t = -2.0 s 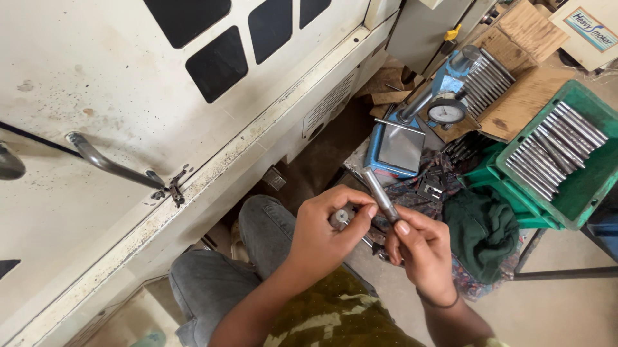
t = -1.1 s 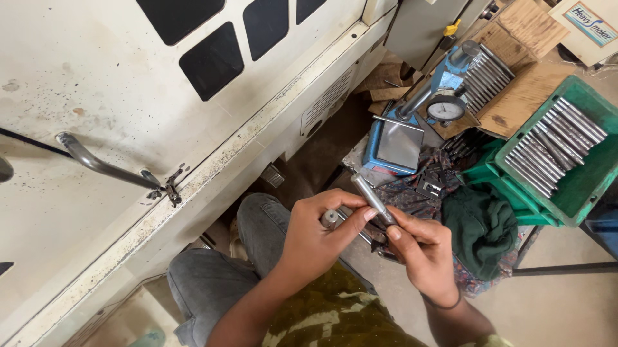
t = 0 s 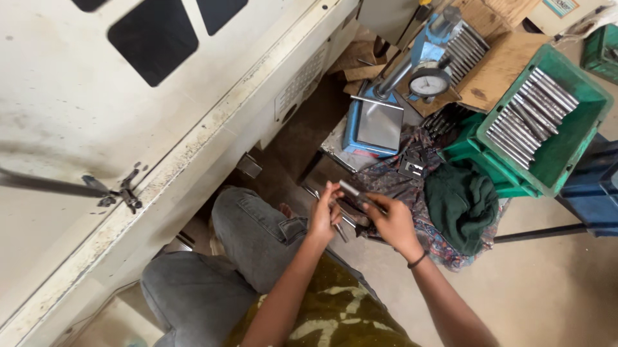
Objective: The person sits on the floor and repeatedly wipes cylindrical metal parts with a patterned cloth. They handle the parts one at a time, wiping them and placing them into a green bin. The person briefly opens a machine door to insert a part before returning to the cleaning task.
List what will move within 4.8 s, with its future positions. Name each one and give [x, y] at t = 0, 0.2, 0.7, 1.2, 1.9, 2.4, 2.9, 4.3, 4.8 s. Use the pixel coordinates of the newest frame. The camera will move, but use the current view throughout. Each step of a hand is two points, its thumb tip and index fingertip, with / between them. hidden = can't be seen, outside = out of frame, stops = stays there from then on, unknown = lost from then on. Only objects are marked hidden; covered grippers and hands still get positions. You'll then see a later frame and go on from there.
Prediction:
cylindrical steel rod: [363, 199] [361, 207] [375, 184] [382, 173] [396, 119] [399, 112] [396, 110] [340, 189] [422, 104]
cylindrical steel rod: [331, 217] [329, 223] [335, 219] [331, 213] [337, 202] [321, 196] [324, 197] [316, 192] [321, 194]
left hand: [329, 187]/[337, 188] [336, 196]/[341, 197] [349, 203]/[352, 200] [325, 197]/[328, 194] [318, 187]/[324, 187] [309, 188]/[316, 186] [310, 186]/[319, 186] [293, 185]/[316, 183] [299, 180]/[317, 183]
right hand: [366, 207]/[368, 196] [365, 214]/[365, 202] [376, 183]/[369, 183] [383, 169]/[376, 171] [390, 123]/[395, 118] [392, 117]/[396, 111] [391, 112]/[394, 107] [330, 192]/[330, 189] [414, 99]/[415, 99]

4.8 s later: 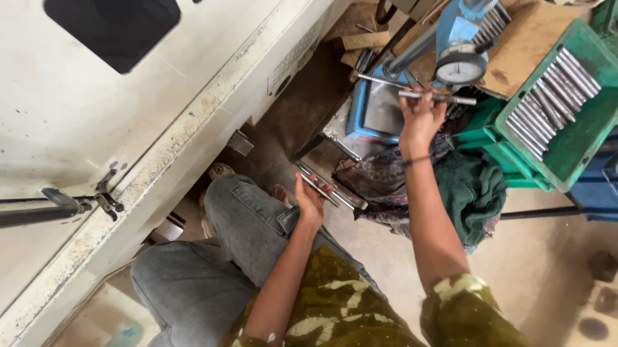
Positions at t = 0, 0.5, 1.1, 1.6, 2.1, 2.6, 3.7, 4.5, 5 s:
cylindrical steel rod: [436, 97] [369, 93] [415, 112] [411, 112] [407, 104] [403, 104] [332, 197] [331, 201] [334, 203]
cylindrical steel rod: [320, 190] [321, 193] [319, 190] [319, 191] [319, 190] [317, 191] [327, 201] [339, 209] [365, 195]
left hand: [296, 175]/[315, 178] [297, 179]/[315, 181] [299, 177]/[315, 178] [298, 179]/[313, 178] [297, 177]/[313, 177] [296, 179]/[312, 179] [325, 179]/[336, 172] [311, 173]/[332, 183] [313, 175]/[334, 187]
right hand: [429, 92]/[429, 91] [367, 88]/[367, 87] [404, 116]/[408, 112] [402, 116]/[405, 111] [400, 107]/[402, 105] [396, 107]/[398, 104] [338, 201]/[341, 194] [350, 214]/[338, 201] [363, 192]/[364, 194]

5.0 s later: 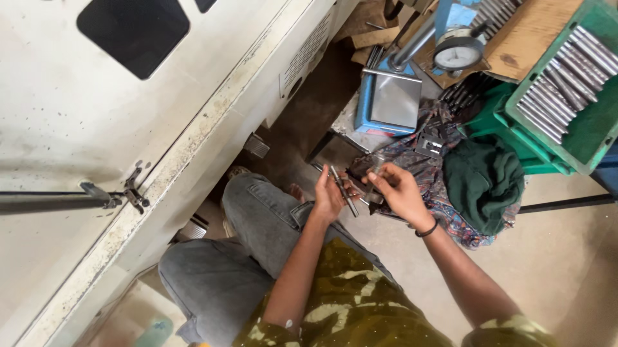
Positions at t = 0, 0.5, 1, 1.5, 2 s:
cylindrical steel rod: [373, 179] [434, 120] [417, 101] [411, 102] [406, 96]
right hand: [371, 176]/[373, 179] [443, 136]/[441, 125] [410, 104]/[416, 95] [406, 106]/[409, 100] [403, 98]/[406, 95]

